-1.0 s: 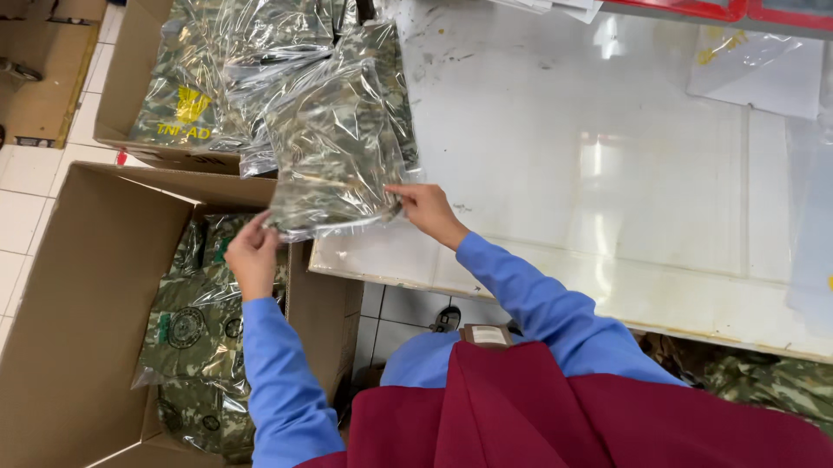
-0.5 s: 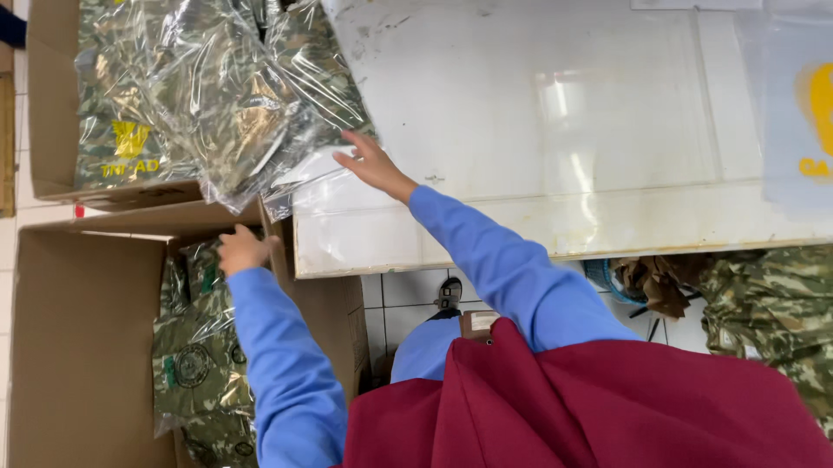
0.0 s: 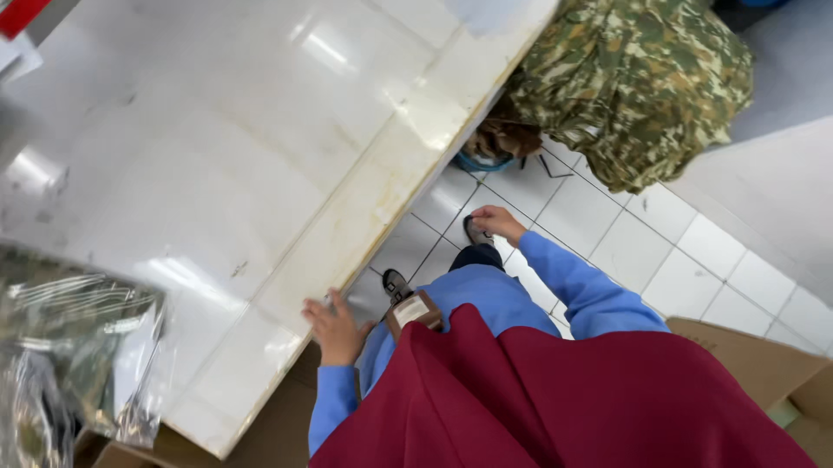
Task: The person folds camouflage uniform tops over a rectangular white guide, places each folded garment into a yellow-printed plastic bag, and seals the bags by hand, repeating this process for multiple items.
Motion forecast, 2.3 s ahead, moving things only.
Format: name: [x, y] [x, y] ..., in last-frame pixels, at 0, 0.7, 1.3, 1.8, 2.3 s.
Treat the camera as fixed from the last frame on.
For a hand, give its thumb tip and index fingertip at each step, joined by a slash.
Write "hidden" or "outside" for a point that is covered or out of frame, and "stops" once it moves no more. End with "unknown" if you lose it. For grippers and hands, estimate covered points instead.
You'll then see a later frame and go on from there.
loose camouflage uniform top: [631, 85] [685, 30] outside [558, 122] [257, 71]
left hand: [374, 324]/[330, 290] [527, 197]/[509, 169] [748, 82]/[727, 104] [204, 291]/[194, 228] [137, 328]/[134, 302]
right hand: [472, 220]/[471, 215] [595, 65]/[612, 52] [780, 54]/outside [606, 7]/[602, 6] outside

